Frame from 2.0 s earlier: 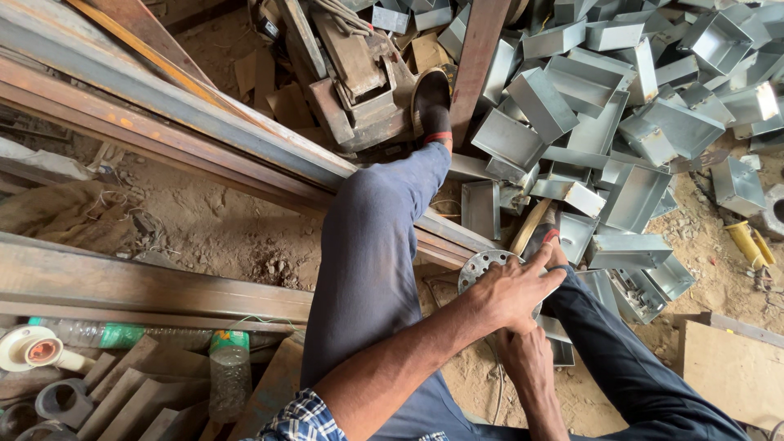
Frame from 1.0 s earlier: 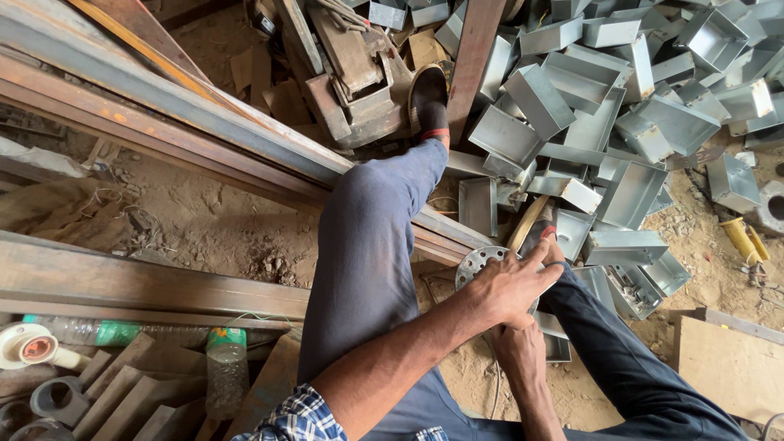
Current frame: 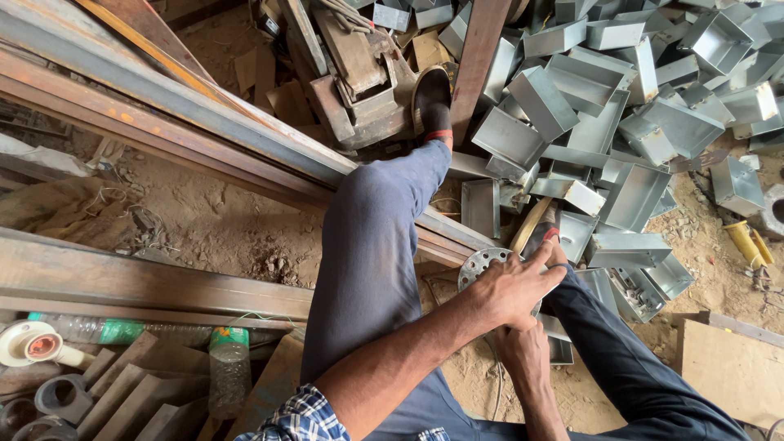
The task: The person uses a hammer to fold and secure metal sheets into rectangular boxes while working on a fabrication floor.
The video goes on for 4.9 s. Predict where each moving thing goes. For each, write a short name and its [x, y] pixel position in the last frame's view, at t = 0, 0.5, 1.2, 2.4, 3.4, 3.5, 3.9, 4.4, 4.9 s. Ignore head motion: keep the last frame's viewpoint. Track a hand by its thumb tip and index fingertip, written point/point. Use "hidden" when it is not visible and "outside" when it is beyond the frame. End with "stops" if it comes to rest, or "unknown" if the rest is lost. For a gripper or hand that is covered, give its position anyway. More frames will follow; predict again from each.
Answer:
ball-peen hammer: hidden hidden hidden [560, 327] [595, 341] [585, 343] [587, 341] [571, 325] [554, 315]
folded sheet metal box: hidden hidden hidden hidden [556, 318] [553, 317] [534, 293] [542, 248] [572, 209]
left hand: [527, 327]/[556, 267] [526, 327]/[557, 266] [527, 327]/[555, 267] [557, 327]/[551, 258] [568, 323]/[550, 296] [569, 315]/[550, 292] [556, 295]/[516, 272] [564, 263]/[517, 202] [590, 261]/[538, 175]
right hand: [498, 323]/[504, 326] [500, 323]/[504, 325] [502, 323]/[503, 325] [575, 304]/[558, 314] [564, 331]/[584, 343] [553, 332]/[572, 344] [554, 328]/[562, 331] [544, 313]/[560, 328] [536, 307]/[543, 328]

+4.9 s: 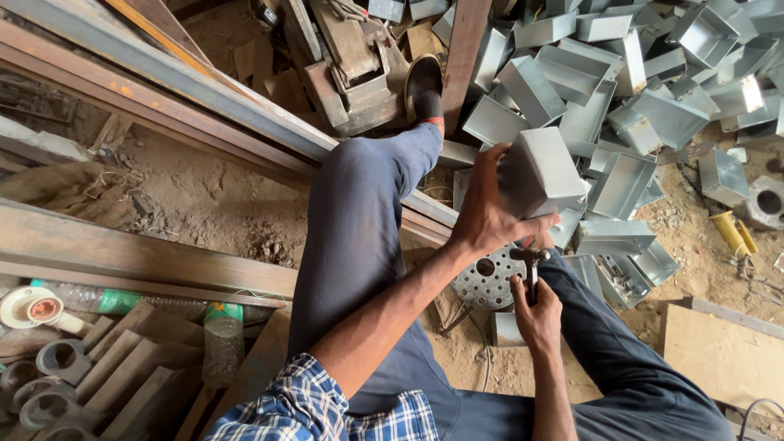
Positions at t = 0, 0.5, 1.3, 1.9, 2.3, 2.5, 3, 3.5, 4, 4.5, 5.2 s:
ball-peen hammer: [532, 284] [521, 283] [565, 283] [564, 277] [568, 277] [570, 275] [558, 278] [565, 281] [572, 297] [555, 288] [556, 289]
folded sheet metal box: [539, 175] [530, 172] [539, 234] [472, 271] [470, 251] [484, 246] [475, 255] [488, 254] stops
left hand: [556, 223]/[509, 145] [550, 218]/[502, 140] [564, 246]/[525, 185] [501, 279]/[480, 242] [503, 289]/[508, 235] [500, 275]/[509, 238] [490, 258]/[500, 239] [500, 258]/[510, 239] [497, 255]/[504, 247] [505, 264]/[506, 244] [504, 262]/[505, 245]
right hand: [514, 277]/[521, 297] [504, 279]/[517, 300] [553, 283]/[563, 268] [557, 282]/[574, 261] [562, 278]/[582, 250] [570, 282]/[584, 252] [552, 277]/[566, 246] [563, 282]/[570, 251] [569, 295]/[579, 266] [552, 289]/[556, 259] [549, 291]/[556, 260]

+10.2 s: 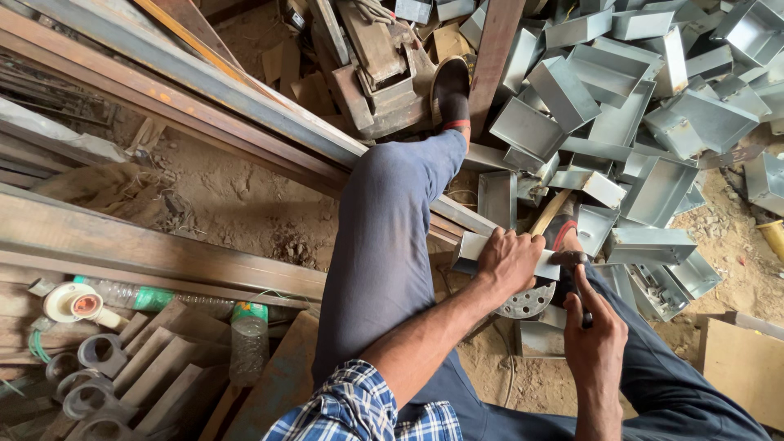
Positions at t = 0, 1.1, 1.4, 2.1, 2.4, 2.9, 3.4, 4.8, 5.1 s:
ball-peen hammer: [579, 295] [579, 296] [579, 295] [579, 295] [578, 295] [614, 297] [587, 295] [589, 322] [587, 319]
right hand: [570, 296]/[580, 263] [570, 296]/[580, 265] [570, 295]/[581, 263] [570, 295]/[581, 263] [569, 295]/[580, 264] [607, 287]/[624, 263] [583, 297]/[593, 269] [583, 305]/[593, 336] [592, 304]/[599, 334]

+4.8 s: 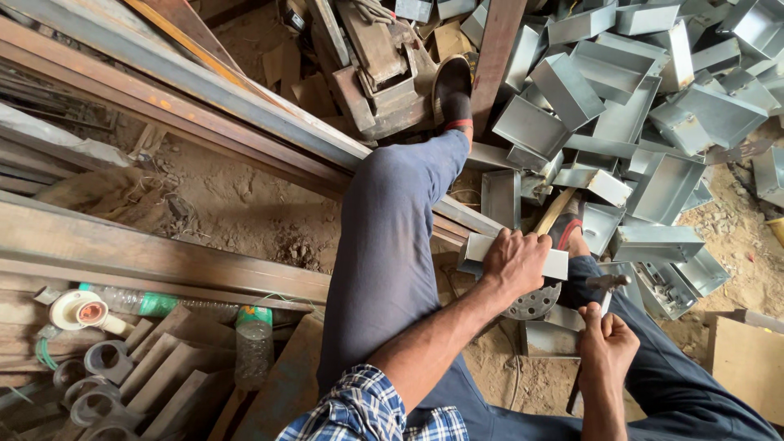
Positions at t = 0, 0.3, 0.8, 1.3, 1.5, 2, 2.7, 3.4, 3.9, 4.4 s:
ball-peen hammer: [598, 321] [595, 318] [586, 322] [601, 327] [605, 325] [591, 311] [601, 301] [570, 307] [558, 314] [556, 312]
left hand: [532, 266]/[536, 246] [530, 261]/[535, 247] [531, 262]/[535, 247] [531, 260]/[533, 247] [529, 260]/[533, 246] [543, 249]/[505, 225] [542, 222]/[524, 213] [553, 241]/[524, 214] stops
right hand: [591, 305]/[601, 335] [600, 303]/[607, 333] [598, 304]/[582, 315] [587, 316]/[596, 295] [588, 325]/[600, 297] [592, 301]/[609, 295] [591, 294]/[611, 270] [566, 304]/[576, 288] [548, 312]/[561, 294] [545, 314]/[561, 286]

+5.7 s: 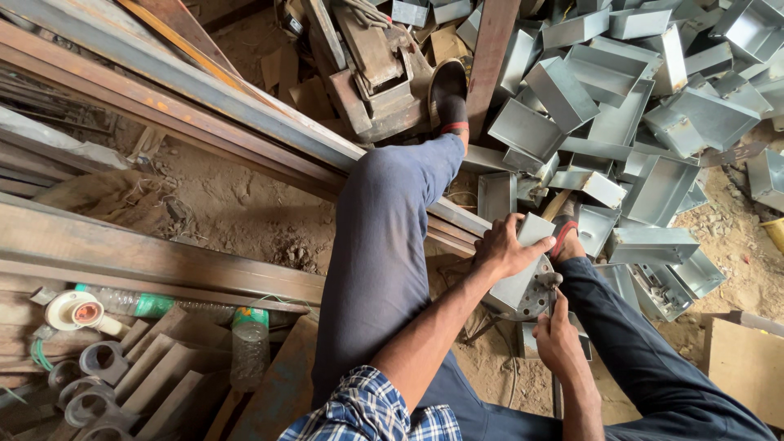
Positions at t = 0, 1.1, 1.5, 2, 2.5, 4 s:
ball-peen hammer: [552, 312] [553, 313] [553, 312] [552, 312] [555, 309] [582, 311]
folded sheet metal box: [516, 261] [515, 261] [516, 261] [517, 261] [516, 263] [543, 257]
left hand: [552, 245]/[520, 218] [552, 245]/[521, 219] [552, 246]/[521, 218] [554, 247]/[523, 220] [553, 248]/[521, 219] [572, 253]/[563, 235]
right hand: [542, 316]/[556, 289] [542, 316]/[555, 288] [542, 316]/[556, 290] [542, 316]/[555, 289] [546, 314]/[553, 299] [555, 298]/[582, 304]

